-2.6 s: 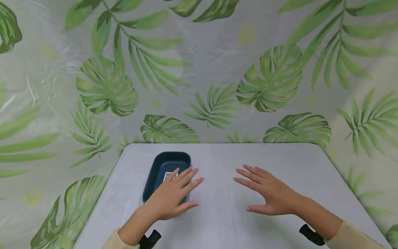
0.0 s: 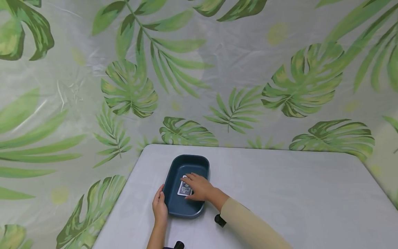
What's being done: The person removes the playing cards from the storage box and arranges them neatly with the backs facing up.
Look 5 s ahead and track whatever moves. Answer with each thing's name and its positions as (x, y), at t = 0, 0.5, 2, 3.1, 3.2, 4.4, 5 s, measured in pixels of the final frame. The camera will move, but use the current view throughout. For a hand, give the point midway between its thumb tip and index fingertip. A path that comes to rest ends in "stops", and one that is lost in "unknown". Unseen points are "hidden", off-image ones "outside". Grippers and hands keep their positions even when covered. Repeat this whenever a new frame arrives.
blue-backed playing card: (185, 187) (185, 187) (183, 186) (183, 185) (183, 179) (236, 177) (230, 189)
right hand: (186, 187) (185, 188) (185, 187) (184, 187) (185, 182) (235, 179) (229, 192)

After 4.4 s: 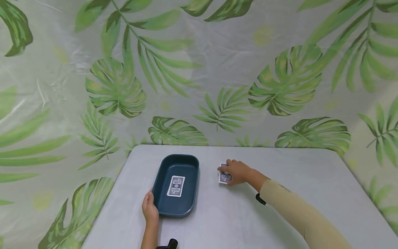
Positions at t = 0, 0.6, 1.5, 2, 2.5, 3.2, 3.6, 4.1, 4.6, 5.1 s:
blue-backed playing card: (225, 174) (219, 187) stops
right hand: (224, 177) (219, 190) (221, 193) (222, 193) (222, 193) (223, 192) (222, 192) (223, 184) (225, 167) (212, 164)

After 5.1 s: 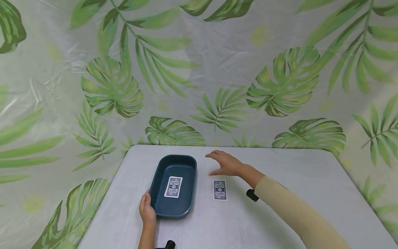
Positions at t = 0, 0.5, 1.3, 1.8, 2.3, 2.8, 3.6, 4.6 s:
right hand: (210, 165) (192, 168) (179, 178) (175, 182) (171, 185) stops

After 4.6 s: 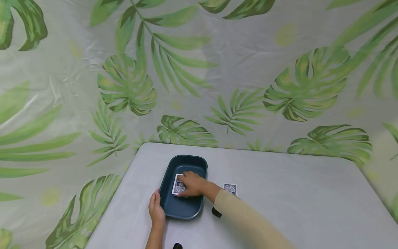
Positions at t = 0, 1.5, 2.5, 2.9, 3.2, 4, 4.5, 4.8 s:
blue-backed playing card: (180, 185) (250, 186) (253, 195) stops
right hand: (180, 186) (248, 188) (251, 195) stops

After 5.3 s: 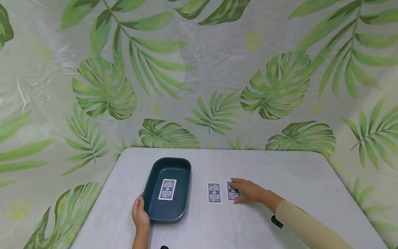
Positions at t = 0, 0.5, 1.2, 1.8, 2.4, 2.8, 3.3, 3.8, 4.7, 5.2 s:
blue-backed playing card: (167, 190) (167, 190) (167, 190) (167, 190) (167, 190) (167, 190) (166, 189) (166, 188) (162, 186) (177, 174)
right hand: (233, 192) (227, 176) (207, 162) (178, 173) (169, 184) (167, 185) (168, 188) (167, 188) (163, 186) (176, 177)

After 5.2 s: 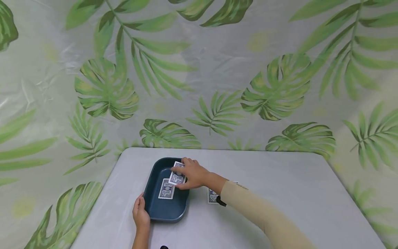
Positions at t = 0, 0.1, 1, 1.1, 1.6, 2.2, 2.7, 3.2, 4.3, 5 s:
blue-backed playing card: (178, 174) (189, 175) (249, 187) (252, 188) (254, 191) stops
right hand: (177, 177) (189, 178) (248, 190) (250, 191) (253, 194) (253, 194) (253, 194) (253, 195) (251, 191) (220, 166)

